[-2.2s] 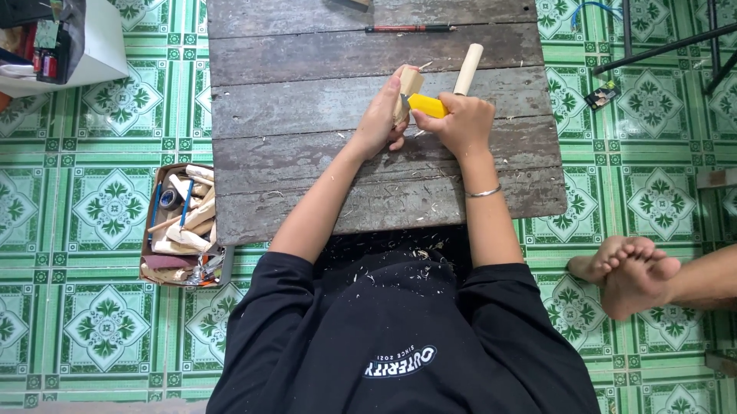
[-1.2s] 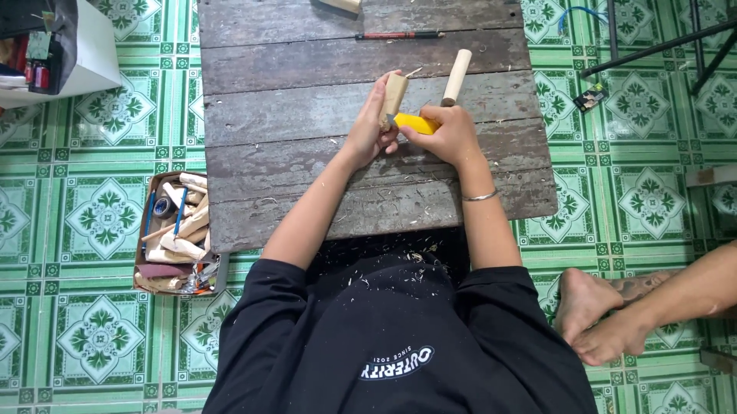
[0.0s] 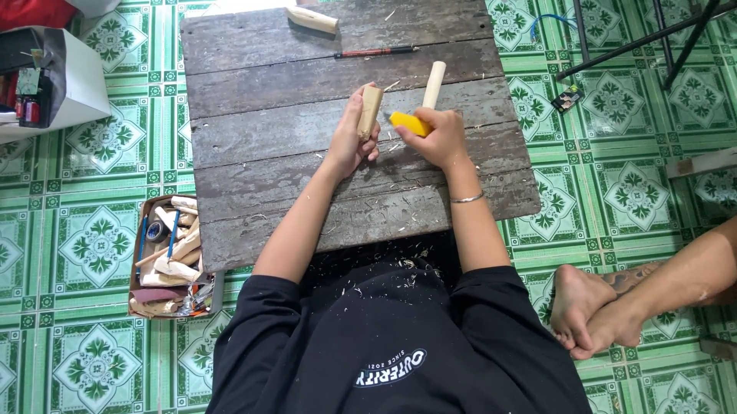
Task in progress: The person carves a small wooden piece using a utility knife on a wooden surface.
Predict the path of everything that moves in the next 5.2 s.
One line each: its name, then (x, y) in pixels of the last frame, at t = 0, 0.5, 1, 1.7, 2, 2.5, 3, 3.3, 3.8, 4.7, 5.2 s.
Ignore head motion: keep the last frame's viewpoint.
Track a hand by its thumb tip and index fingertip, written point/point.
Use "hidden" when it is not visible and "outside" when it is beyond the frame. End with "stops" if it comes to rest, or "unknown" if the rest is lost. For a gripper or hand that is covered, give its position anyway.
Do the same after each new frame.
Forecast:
small squared wooden carving piece: (370, 112) (370, 112) (374, 112) (373, 112) (380, 125) (370, 115) stops
yellow utility knife: (412, 124) (401, 134) (399, 131) (398, 131) (421, 104) (398, 129) (402, 128) (406, 123) stops
left hand: (356, 94)/(370, 81) (362, 92)/(371, 77) (361, 91)/(376, 78) (360, 95)/(374, 82) (373, 105)/(391, 96) (358, 96)/(371, 83) (361, 96)/(375, 81) (358, 94)/(372, 81) (363, 95)/(377, 81) stops
right hand: (398, 124)/(415, 130) (387, 133)/(404, 137) (386, 131)/(404, 134) (384, 131)/(404, 133) (409, 103)/(424, 116) (387, 129)/(404, 135) (388, 127)/(408, 132) (393, 122)/(411, 131) stops

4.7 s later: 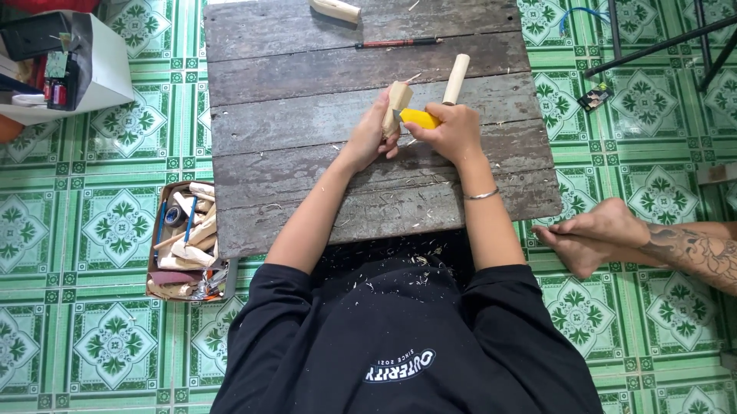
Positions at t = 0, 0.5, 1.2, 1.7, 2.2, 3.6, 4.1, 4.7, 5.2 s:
yellow utility knife: (423, 118) (424, 115) (415, 130) (417, 128) (423, 123) (418, 132) stops
left hand: (384, 92)/(398, 83) (383, 91)/(399, 81) (380, 88)/(393, 74) (379, 90)/(393, 81) (379, 89)/(395, 78) (382, 89)/(389, 68) (370, 85)/(379, 69) stops
right hand: (406, 119)/(430, 127) (408, 114)/(429, 123) (403, 128)/(422, 136) (404, 125)/(423, 133) (407, 123)/(428, 130) (405, 131)/(424, 134) (406, 128)/(422, 131) stops

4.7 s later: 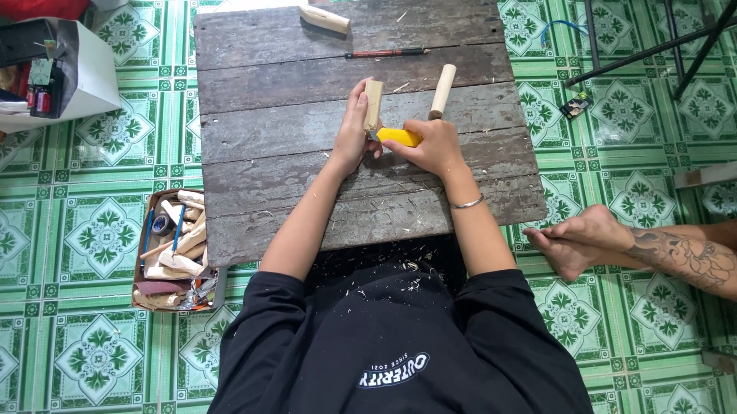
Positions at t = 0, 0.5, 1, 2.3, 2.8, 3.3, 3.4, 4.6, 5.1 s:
yellow utility knife: (401, 137) (402, 135) (403, 133) (433, 121) (404, 136) (405, 137) (407, 138) (407, 137) (420, 125)
left hand: (360, 92)/(368, 76) (359, 93)/(367, 81) (361, 94)/(368, 79) (360, 93)/(388, 103) (364, 94)/(370, 75) (369, 95)/(380, 77) (371, 96)/(382, 78) (370, 98)/(386, 84) (366, 99)/(390, 103)
right hand: (390, 137)/(405, 140) (389, 137)/(408, 136) (388, 137)/(412, 136) (416, 123)/(434, 127) (391, 136)/(411, 139) (392, 138)/(411, 140) (394, 138)/(412, 139) (390, 140)/(413, 136) (405, 126)/(422, 130)

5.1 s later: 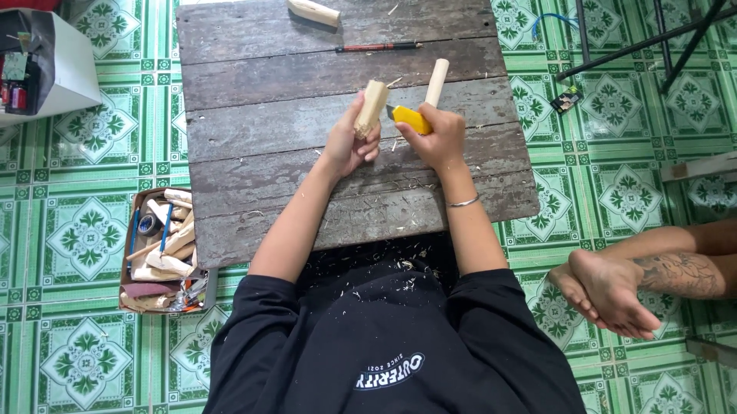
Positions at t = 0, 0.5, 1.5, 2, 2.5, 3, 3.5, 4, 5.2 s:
small squared wooden carving piece: (370, 108) (358, 101) (357, 100) (357, 98) (357, 100) (358, 101) (360, 101) (361, 107) (365, 107)
yellow utility knife: (413, 120) (430, 98) (483, 100) (486, 103) (483, 102) (478, 103) (470, 104) (466, 101) (415, 108)
left hand: (358, 93)/(382, 96) (347, 85)/(356, 78) (368, 109)/(352, 78) (370, 113)/(351, 76) (368, 110)/(353, 80) (365, 105)/(356, 80) (360, 93)/(355, 78) (365, 108)/(354, 84) (359, 94)/(363, 72)
right hand: (398, 120)/(415, 125) (417, 98)/(418, 94) (492, 81)/(483, 61) (488, 83)/(490, 71) (484, 84)/(485, 71) (478, 86)/(474, 72) (474, 85)/(466, 82) (466, 84)/(456, 82) (404, 111)/(410, 103)

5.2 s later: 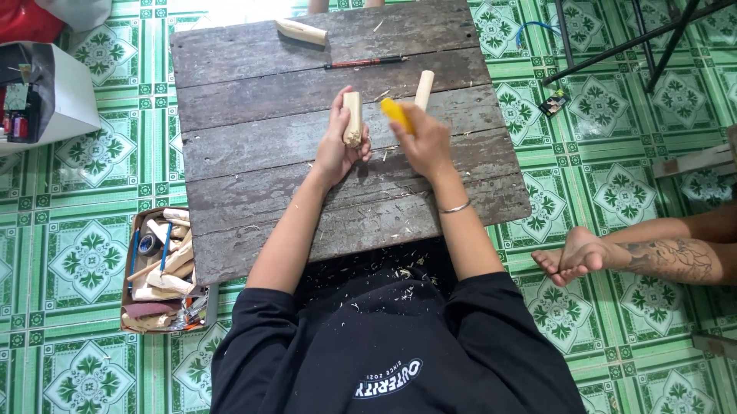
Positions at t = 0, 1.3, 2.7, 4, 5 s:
yellow utility knife: (400, 116) (384, 135) stops
left hand: (345, 106)/(348, 85) (377, 131)/(352, 87) (378, 133)/(355, 88) stops
right hand: (389, 120)/(395, 112) (378, 142)/(379, 126) stops

